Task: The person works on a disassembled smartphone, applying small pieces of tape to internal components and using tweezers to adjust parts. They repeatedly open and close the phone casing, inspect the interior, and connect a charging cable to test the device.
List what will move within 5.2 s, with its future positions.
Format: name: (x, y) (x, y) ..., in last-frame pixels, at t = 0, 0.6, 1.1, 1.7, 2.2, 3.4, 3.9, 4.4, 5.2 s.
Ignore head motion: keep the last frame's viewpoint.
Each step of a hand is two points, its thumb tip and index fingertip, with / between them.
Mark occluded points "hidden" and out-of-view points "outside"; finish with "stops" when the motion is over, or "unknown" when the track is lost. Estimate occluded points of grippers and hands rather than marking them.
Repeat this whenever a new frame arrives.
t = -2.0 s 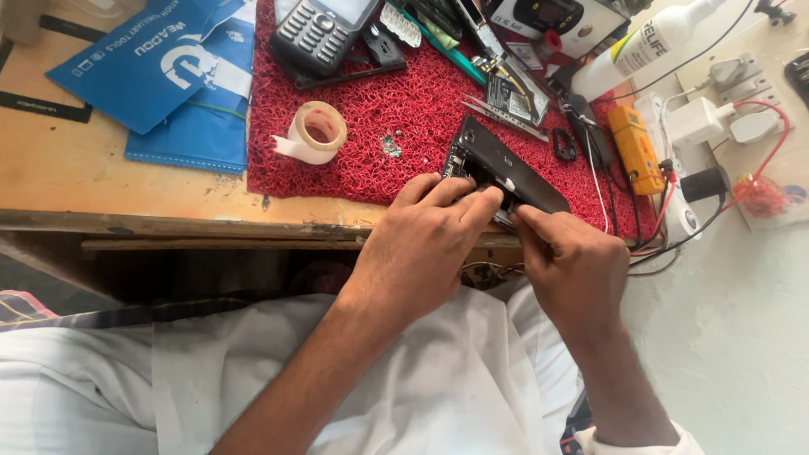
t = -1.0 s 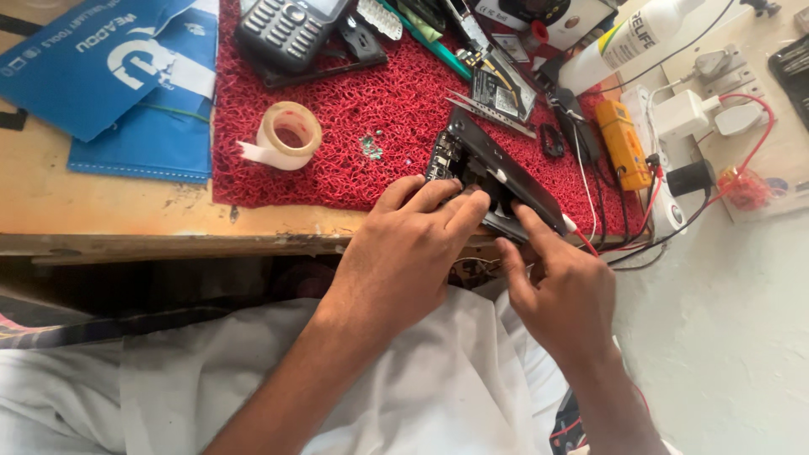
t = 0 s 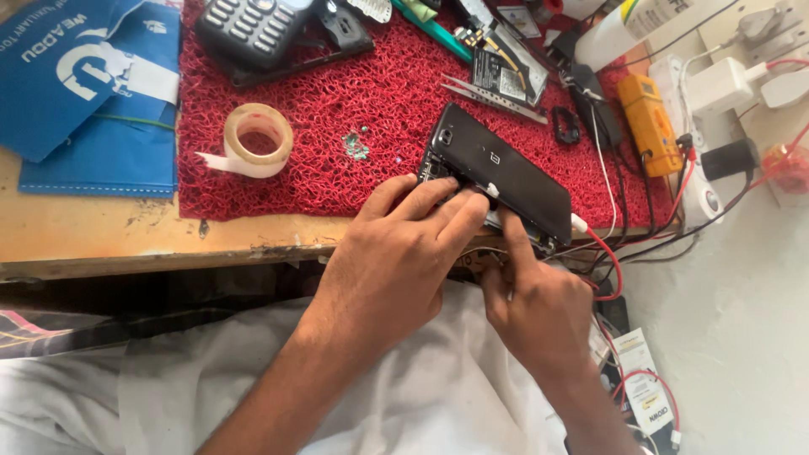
opened smartphone body with exposed internals: (490, 212) (497, 219) (520, 234) (503, 226) (488, 219) stops
roll of clear tape: (258, 139) (258, 139) (258, 139) (258, 139) (320, 183) hidden (405, 124) (273, 121) (273, 121)
small piece of tape: hidden hidden hidden hidden hidden hidden outside (329, 387) (516, 405)
left hand: (438, 254)/(472, 202) (452, 274)/(485, 230) (510, 280)/(560, 213) (439, 349)/(443, 302) (279, 275)/(243, 264) outside outside (338, 415)/(355, 396) (532, 454)/(504, 407)
right hand: (487, 265)/(509, 203) (485, 297)/(539, 221) (516, 309)/(559, 235) (389, 256)/(364, 184) (326, 287)/(346, 255) outside/(434, 445) (338, 148)/(315, 50) (413, 414)/(387, 387) (536, 413)/(547, 402)

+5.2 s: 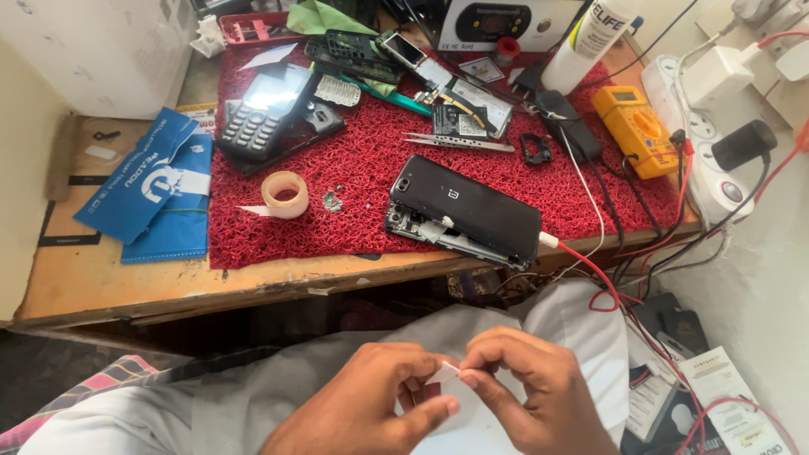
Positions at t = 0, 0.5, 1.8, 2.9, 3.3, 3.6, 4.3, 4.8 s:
black smartphone back cover: (466, 206) (466, 206) (470, 207) (453, 209) stops
small piece of tape: (446, 372) (517, 302) (452, 241) (416, 238) (419, 242) (421, 242) (403, 236) (398, 236)
left hand: (452, 406)/(436, 374) (418, 251)/(410, 242) (418, 222)/(452, 156) (396, 226)/(413, 178) (397, 226)/(411, 178) (396, 226)/(408, 183) (391, 227)/(398, 179) (390, 235)/(398, 180)
right hand: (466, 379)/(475, 370) (549, 330)/(543, 310) (496, 307)/(480, 275) (452, 293)/(443, 247) (455, 294)/(446, 252) (458, 295)/(447, 271) (448, 280)/(433, 253) (440, 270)/(424, 243)

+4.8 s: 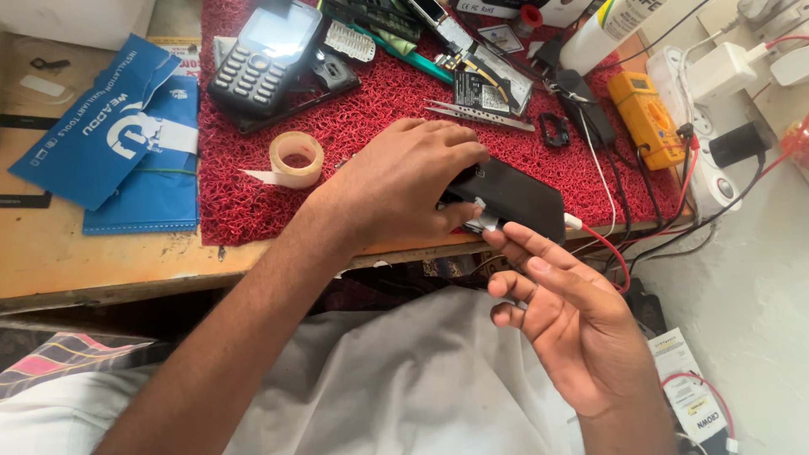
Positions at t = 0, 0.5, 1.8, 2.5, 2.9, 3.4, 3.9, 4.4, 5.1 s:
left hand: (469, 219)/(480, 157) (471, 225)/(478, 160) (484, 222)/(487, 158) (485, 215)/(502, 144) (483, 204)/(496, 138) (477, 204)/(490, 145) (471, 212)/(486, 165) (468, 205)/(497, 154) (485, 196)/(498, 153)
right hand: (543, 263)/(507, 230) (551, 282)/(519, 236) (530, 255)/(504, 237) (495, 293)/(509, 228) (477, 291)/(498, 205) (479, 268)/(495, 205) (479, 277)/(490, 210) (493, 273)/(495, 212) (491, 259)/(486, 203)

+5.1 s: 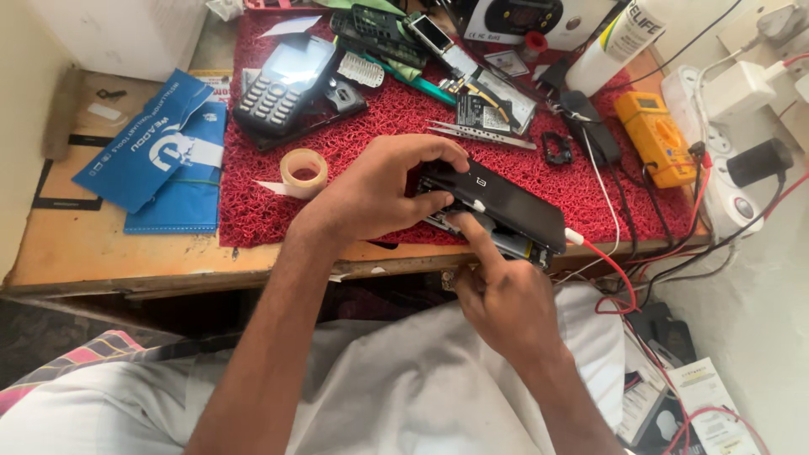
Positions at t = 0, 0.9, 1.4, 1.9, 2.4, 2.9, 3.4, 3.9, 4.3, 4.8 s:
black smartphone back cover: (493, 197) (494, 195) (494, 184) (488, 177) (491, 183) (488, 194) stops
opened smartphone body with exposed internals: (483, 233) (476, 222) (480, 217) (473, 218) (485, 223) (490, 228) (470, 231) stops
roll of clear tape: (303, 173) (303, 173) (303, 173) (303, 173) (303, 173) (303, 173) (318, 177) (431, 361) (459, 388) (475, 383)
left hand: (449, 207)/(460, 167) (455, 234)/(446, 202) (467, 243)/(461, 201) (462, 244)/(457, 217) (455, 245)/(479, 216) (447, 255)/(474, 225) (466, 296)/(469, 271) (412, 357)/(388, 347) (434, 376)/(401, 377) (413, 363)/(393, 339)
right hand: (464, 270)/(458, 215) (508, 239)/(539, 158) (504, 223)/(526, 161) (492, 212)/(518, 152) (508, 221)/(534, 157) (519, 247)/(544, 175) (328, 214)/(302, 189) (441, 384)/(441, 366) (452, 392)/(484, 395) (457, 384)/(462, 388)

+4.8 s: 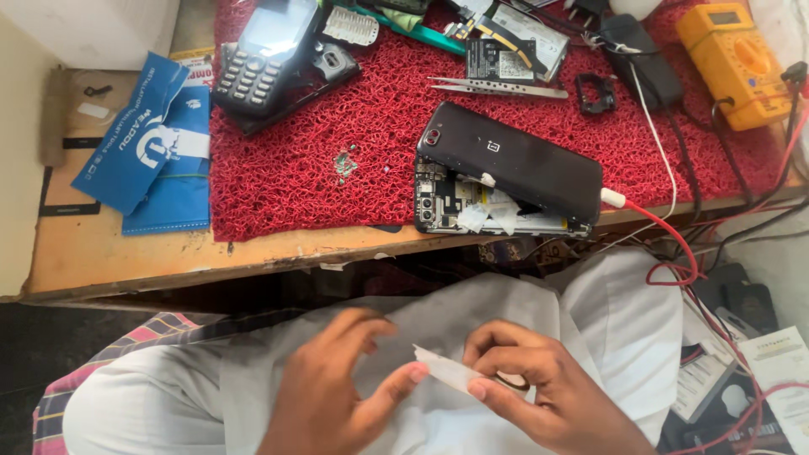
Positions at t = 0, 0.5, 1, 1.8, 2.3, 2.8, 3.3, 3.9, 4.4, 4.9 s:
black smartphone back cover: (509, 162) (509, 162) (509, 162) (509, 162) (509, 162) (488, 162) (481, 156) (474, 155) (481, 154) (499, 160)
opened smartphone body with exposed internals: (493, 212) (493, 212) (493, 212) (493, 212) (493, 212) (472, 224) (467, 221) (462, 217) (471, 211) (476, 208)
roll of clear tape: (503, 377) (383, 275) (262, 172) (250, 172) stops
small piece of tape: (440, 367) (350, 340) (254, 312) (411, 306) (484, 214) (469, 231) (460, 232) (448, 228) (457, 223) (459, 218)
left hand: (418, 374)/(396, 343) outside (250, 334)/(259, 308) (425, 338)/(404, 294) (386, 238)/(353, 185) (450, 231)/(436, 229) (458, 226)/(433, 231) (449, 238)/(412, 222) (446, 251)/(439, 228) (440, 247)/(442, 210)
right hand: (473, 392)/(480, 394) outside/(480, 439) (202, 201)/(199, 179) (441, 305)/(437, 306) (503, 213)/(510, 217) (479, 227)/(485, 217) (464, 228)/(483, 221) (468, 231)/(480, 222) (467, 221)/(488, 183) (473, 242)/(469, 209)

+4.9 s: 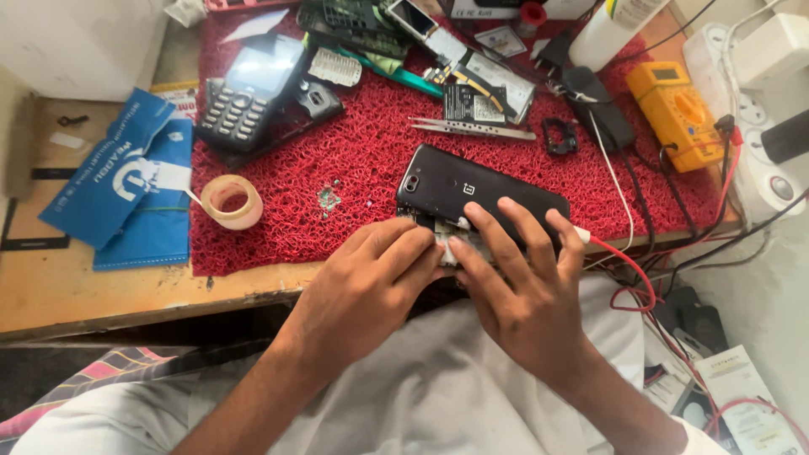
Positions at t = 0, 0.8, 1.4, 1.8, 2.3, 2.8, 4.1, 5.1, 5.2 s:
opened smartphone body with exposed internals: (463, 240) (471, 240) (474, 228) (474, 219) (476, 227) (472, 225) (489, 262) (497, 240) (504, 231)
small piece of tape: (449, 252) (472, 210) (462, 183) (464, 157) (472, 169) (475, 161) (626, 279) stops
left hand: (431, 281)/(434, 245) (436, 275)/(437, 227) (425, 261)/(424, 219) (425, 271)/(445, 228) (420, 283)/(446, 235) (426, 286)/(443, 231) (451, 296)/(459, 250) (464, 257)/(473, 226) (467, 249)/(479, 220)
right hand: (462, 275)/(458, 243) (470, 266)/(467, 237) (484, 256)/(460, 235) (473, 247)/(469, 231) (471, 259)/(463, 232) (478, 251)/(475, 226) (569, 287)/(593, 224) (535, 260)/(532, 171) (543, 246)/(533, 172)

